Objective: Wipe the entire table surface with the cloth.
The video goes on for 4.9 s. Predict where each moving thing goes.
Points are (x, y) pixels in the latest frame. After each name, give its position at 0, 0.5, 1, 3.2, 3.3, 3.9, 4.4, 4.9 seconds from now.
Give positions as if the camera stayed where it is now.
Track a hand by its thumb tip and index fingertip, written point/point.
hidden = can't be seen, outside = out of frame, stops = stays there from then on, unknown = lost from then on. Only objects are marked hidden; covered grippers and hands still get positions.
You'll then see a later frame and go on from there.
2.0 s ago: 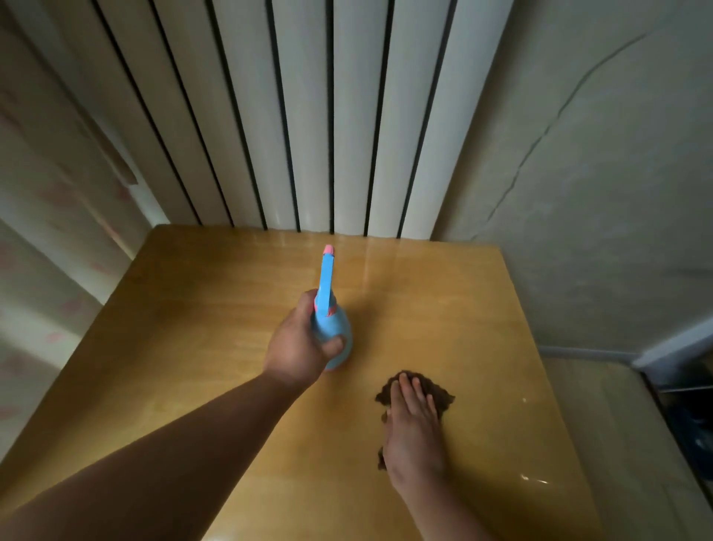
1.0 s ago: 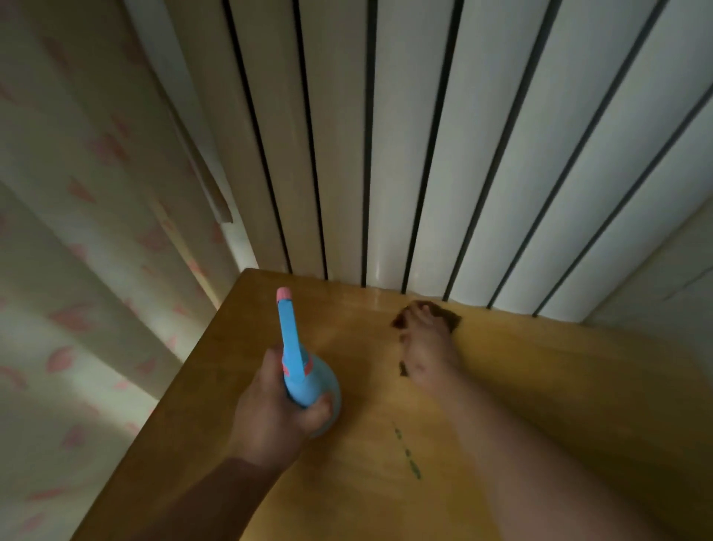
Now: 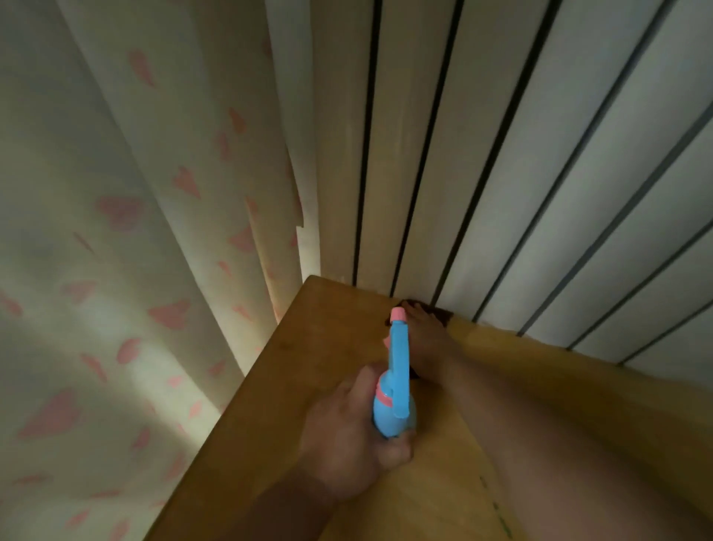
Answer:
blue spray bottle: (393, 390) (293, 321) (296, 322) (544, 361) stops
brown cloth: (421, 327) (355, 306) (324, 293) hidden (330, 315) (295, 356) (304, 355) (313, 320)
left hand: (416, 440)/(402, 381) (315, 341)/(283, 299) (314, 338)/(280, 297) (340, 297)/(337, 278) (302, 310)/(295, 292) (247, 366)/(253, 342) (275, 336)/(264, 329) (268, 279)/(268, 273)
right hand: (391, 333)/(394, 310) (341, 302)/(339, 282) (300, 308)/(302, 304) unknown

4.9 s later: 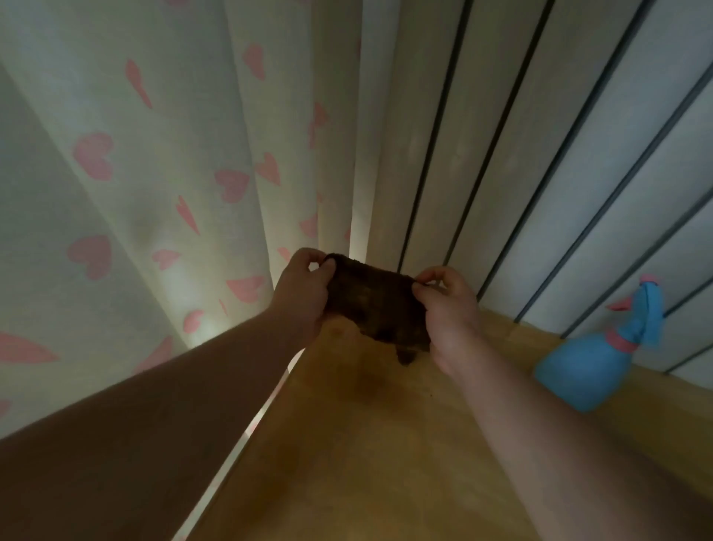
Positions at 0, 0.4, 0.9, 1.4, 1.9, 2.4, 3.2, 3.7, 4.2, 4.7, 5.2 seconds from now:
brown cloth: (377, 303) (398, 311) (381, 339) (379, 333) (376, 295) (358, 330) (362, 324) (347, 374) (338, 417) (394, 360) (391, 320)
left hand: (335, 262)/(336, 257) (370, 320)/(353, 260) (345, 303)/(349, 297) (364, 345)/(370, 314) (367, 307)/(373, 277) (342, 349)/(345, 316) (362, 306)/(360, 279) (345, 354)/(347, 319) (338, 393)/(339, 351) (393, 341)/(395, 308) (392, 300)/(392, 273)
right hand: (415, 283)/(411, 275) (418, 298)/(411, 276) (426, 305)/(426, 300) (373, 339)/(378, 308) (365, 305)/(376, 276) (342, 346)/(356, 311) (364, 311)/(378, 283) (347, 360)/(365, 326) (338, 403)/(362, 359) (395, 349)/(419, 317) (393, 306)/(415, 282)

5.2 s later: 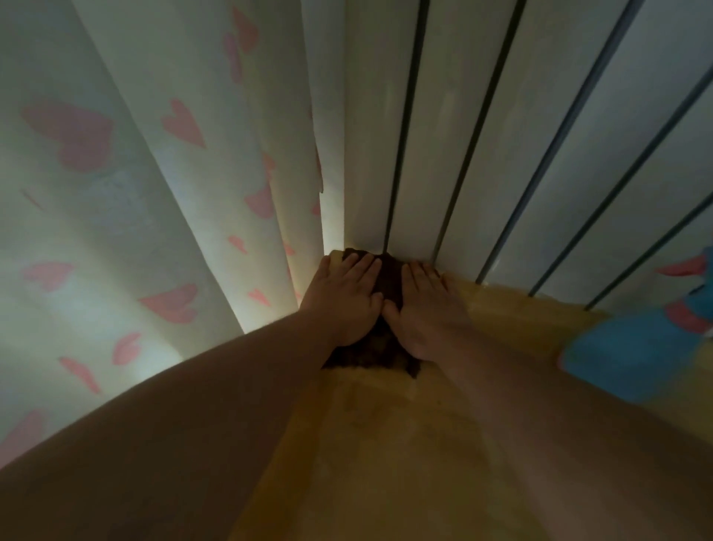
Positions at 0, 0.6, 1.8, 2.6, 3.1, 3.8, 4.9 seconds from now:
brown cloth: (381, 311) (343, 310) (306, 540) (312, 472) outside outside outside
left hand: (380, 287)/(377, 254) (339, 290)/(335, 258) (293, 524)/(296, 420) (302, 449)/(301, 383) outside outside outside
right hand: (382, 295)/(405, 261) (345, 295)/(369, 261) (298, 523)/(344, 429) (306, 460)/(348, 389) outside outside outside

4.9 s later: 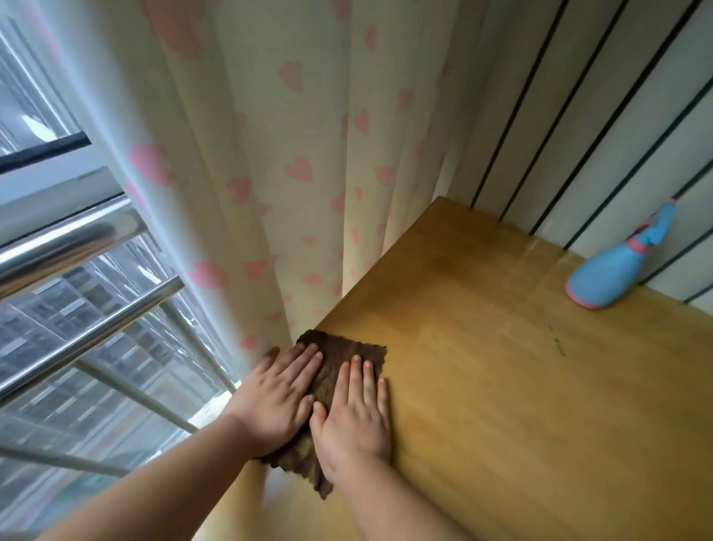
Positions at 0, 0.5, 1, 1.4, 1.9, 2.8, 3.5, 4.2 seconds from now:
brown cloth: (323, 407) (278, 463) (255, 499) (258, 495) (269, 482) (333, 517) (394, 451) (485, 308)
left hand: (309, 394)/(309, 364) (267, 446)/(271, 405) (240, 479)/(245, 431) (240, 481)/(247, 430) (263, 466)/(263, 411) (334, 518)/(334, 458) (400, 438)/(389, 404) (496, 293)/(492, 268)
right hand: (316, 402)/(346, 375) (273, 465)/(307, 425) (246, 501)/(283, 449) (247, 499)/(284, 444) (269, 478)/(293, 425) (347, 538)/(349, 502) (413, 457)/(407, 435) (497, 300)/(508, 276)

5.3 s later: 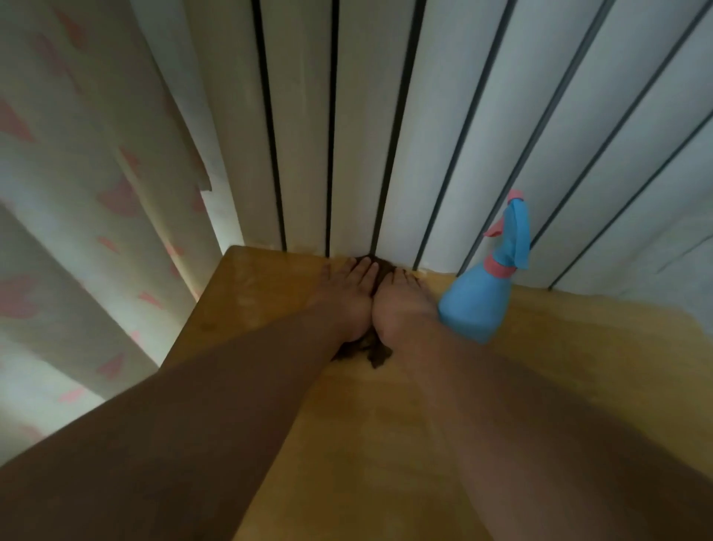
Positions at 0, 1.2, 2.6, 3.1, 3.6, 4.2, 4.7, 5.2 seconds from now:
brown cloth: (372, 309) (395, 401) (404, 340) (404, 318) (408, 342) (416, 410) (408, 339) (407, 318)
left hand: (382, 306)/(374, 259) (401, 368)/(394, 324) (406, 318)/(402, 284) (410, 293)/(404, 263) (411, 323)/(399, 288) (417, 385)/(402, 337) (411, 315)/(403, 282) (410, 296)/(401, 266)
right hand: (382, 300)/(391, 265) (403, 373)/(427, 345) (403, 333)/(407, 298) (412, 300)/(423, 275) (412, 330)/(421, 298) (422, 393)/(428, 351) (415, 325)/(424, 291) (414, 306)/(422, 277)

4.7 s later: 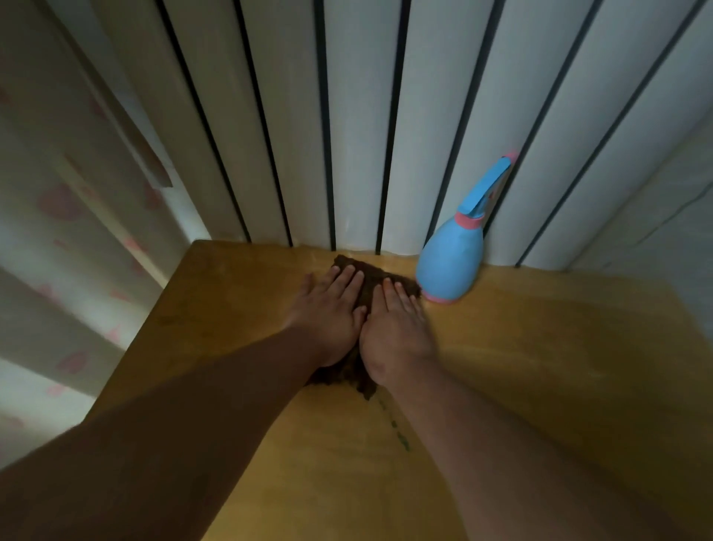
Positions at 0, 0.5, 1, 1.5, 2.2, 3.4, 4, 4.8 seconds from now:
brown cloth: (363, 323) (365, 302) (358, 373) (352, 487) (372, 417) outside outside outside
left hand: (365, 300)/(360, 267) (366, 281)/(360, 251) (358, 353)/(349, 310) (351, 462)/(337, 398) (371, 390)/(358, 341) outside outside outside
right hand: (368, 309)/(380, 275) (370, 290)/(381, 261) (360, 360)/(375, 325) (355, 474)/(370, 417) (377, 393)/(389, 349) outside outside outside

